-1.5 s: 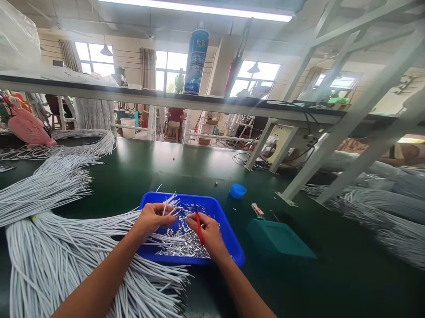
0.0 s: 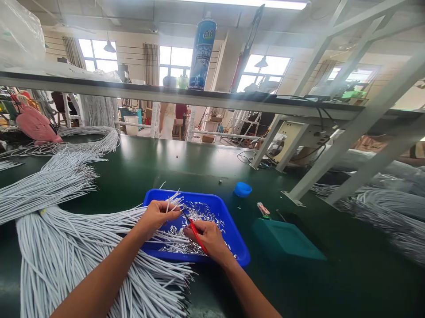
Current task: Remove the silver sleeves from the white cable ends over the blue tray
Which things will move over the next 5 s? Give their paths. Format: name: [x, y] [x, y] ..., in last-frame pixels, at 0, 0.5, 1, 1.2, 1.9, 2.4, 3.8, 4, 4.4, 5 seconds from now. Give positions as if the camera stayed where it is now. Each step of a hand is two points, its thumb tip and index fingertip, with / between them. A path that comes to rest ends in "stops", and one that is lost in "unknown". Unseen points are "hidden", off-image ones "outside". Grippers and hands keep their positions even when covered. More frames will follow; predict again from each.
red-handled scissors: [195, 233] [192, 232] [189, 229] [216, 216] [196, 231] [194, 232] [206, 225] [202, 227] [198, 232] [196, 233]
left hand: [183, 212]/[180, 213] [182, 211]/[179, 216] [185, 221]/[174, 228] [185, 221]/[181, 222] [182, 212]/[179, 210] [183, 214]/[180, 214] [190, 220]/[186, 226] [187, 216]/[182, 211] [187, 214]/[184, 212] [187, 213]/[184, 219]
right hand: [188, 228]/[197, 240] [186, 228]/[196, 238] [186, 222]/[189, 229] [205, 208]/[205, 220] [188, 225]/[198, 234] [189, 228]/[202, 238] [194, 218]/[195, 218] [193, 221]/[201, 230] [190, 225]/[205, 237] [191, 225]/[203, 236]

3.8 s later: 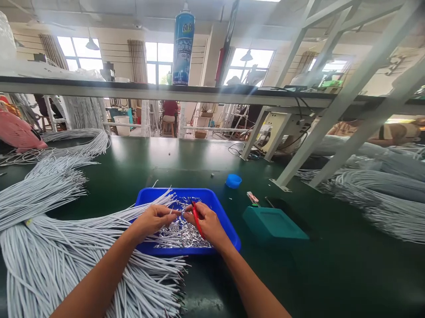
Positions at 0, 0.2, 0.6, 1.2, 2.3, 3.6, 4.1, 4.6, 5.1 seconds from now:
red-handled scissors: [197, 219] [193, 222] [189, 226] [189, 227] [214, 208] [204, 209] [201, 214] [192, 219] [196, 220]
bunch of white cables: [153, 210] [153, 210] [152, 210] [154, 210] [148, 217] [159, 215] [157, 208] [159, 217] [158, 212]
left hand: [180, 215]/[178, 222] [177, 212]/[173, 208] [177, 210]/[175, 209] [177, 210]/[175, 215] [165, 235]/[167, 212] [159, 229]/[165, 203] [172, 209]/[171, 208] [178, 219]/[175, 222] [177, 217]/[175, 210]
right hand: [185, 213]/[186, 214] [184, 216]/[193, 224] [182, 221]/[197, 231] [183, 221]/[195, 230] [204, 201]/[207, 212] [201, 204]/[205, 216] [190, 207]/[187, 210] [179, 216]/[177, 216] [181, 214]/[185, 222]

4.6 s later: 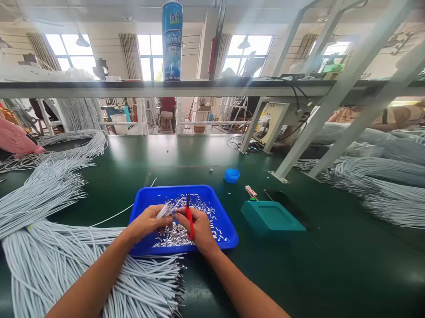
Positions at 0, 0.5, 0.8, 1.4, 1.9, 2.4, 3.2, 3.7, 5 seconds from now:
red-handled scissors: [189, 217] [193, 218] [188, 217] [184, 226] [188, 223] [197, 215] [193, 218] [187, 224] [185, 225]
bunch of white cables: [156, 217] [154, 212] [154, 214] [152, 210] [152, 209] [158, 215] [158, 217] [152, 210] [153, 210]
left hand: [175, 218]/[172, 221] [174, 216]/[172, 209] [172, 216]/[171, 217] [169, 208]/[168, 208] [169, 209]/[168, 211] [174, 218]/[169, 223] [178, 219]/[176, 218] [169, 205]/[167, 208] [168, 206]/[167, 215]
right hand: [176, 216]/[174, 215] [177, 213]/[182, 221] [176, 215]/[178, 220] [175, 222]/[192, 231] [174, 221]/[177, 222] [188, 207]/[186, 219] [177, 214]/[181, 222] [177, 219]/[191, 228] [175, 225]/[182, 229]

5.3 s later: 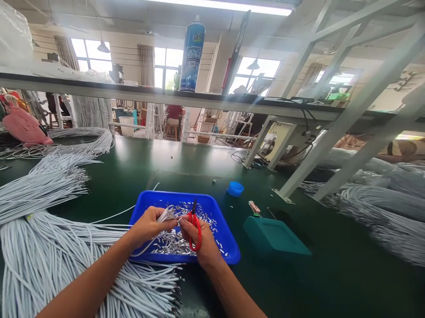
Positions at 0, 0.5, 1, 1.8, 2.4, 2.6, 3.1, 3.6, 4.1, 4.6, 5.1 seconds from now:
red-handled scissors: [193, 227] [185, 230] [214, 217] [189, 233] [188, 232] [195, 225] [207, 220] [190, 230] [186, 233] [187, 233] [194, 226]
bunch of white cables: [160, 220] [161, 222] [163, 220] [158, 213] [158, 214] [159, 217] [161, 218] [159, 215] stops
left hand: [178, 223]/[171, 229] [178, 226]/[173, 231] [181, 225]/[176, 226] [176, 214]/[173, 213] [175, 215]/[174, 219] [177, 219]/[174, 224] [177, 222]/[178, 224] [175, 218]/[172, 217] [173, 211]/[172, 210] [174, 213]/[172, 213] [174, 212]/[173, 216]
right hand: [181, 220]/[179, 222] [179, 224]/[183, 234] [204, 205]/[205, 217] [182, 228]/[196, 238] [178, 229]/[186, 237] [184, 217]/[179, 219] [196, 210]/[197, 220] [177, 225]/[176, 228] [177, 228]/[187, 239] [177, 229]/[189, 243] [178, 224]/[179, 224]

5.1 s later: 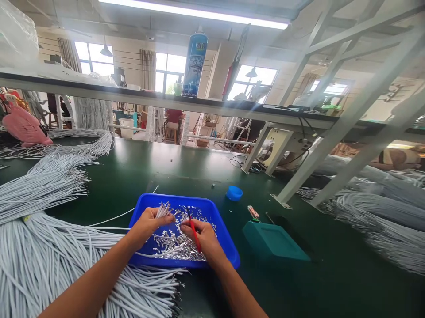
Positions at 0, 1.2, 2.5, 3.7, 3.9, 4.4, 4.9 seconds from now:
red-handled scissors: [194, 230] [195, 228] [187, 237] [202, 227] [190, 232] [187, 237] [185, 238]
left hand: [175, 215]/[173, 219] [176, 226]/[173, 224] [174, 215]/[170, 218] [176, 230]/[178, 230] [175, 235]/[175, 231] [171, 216]/[169, 217] [173, 219]/[171, 221]
right hand: [178, 227]/[179, 228] [182, 221]/[180, 220] [177, 233]/[190, 244] [189, 216]/[189, 221] [176, 227]/[174, 225] [178, 232]/[190, 244] [175, 232]/[191, 245]

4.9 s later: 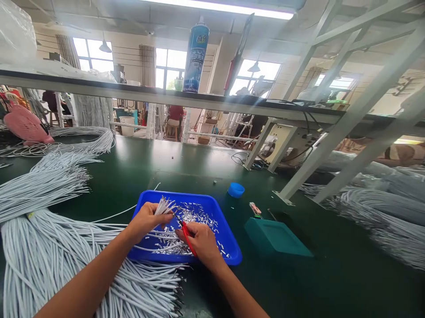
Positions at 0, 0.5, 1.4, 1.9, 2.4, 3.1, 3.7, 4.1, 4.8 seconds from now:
red-handled scissors: [187, 235] [194, 224] [194, 227] [191, 233] [188, 233] [193, 225] [195, 229] [193, 231] [190, 232]
bunch of white cables: [159, 212] [161, 216] [162, 216] [157, 209] [158, 211] [163, 218] [164, 219] [158, 211] [160, 212]
left hand: [175, 216]/[173, 218] [176, 220]/[174, 225] [178, 218]/[174, 225] [174, 211]/[172, 211] [176, 214]/[174, 211] [180, 221]/[174, 226] [180, 226]/[179, 222] [176, 212]/[174, 210] [176, 215]/[175, 212]
right hand: [177, 229]/[192, 241] [181, 218]/[178, 219] [181, 222]/[180, 223] [179, 226]/[182, 231] [179, 227]/[195, 240] [180, 219]/[179, 223] [180, 222]/[183, 227] [182, 224]/[186, 233] [180, 228]/[196, 240]

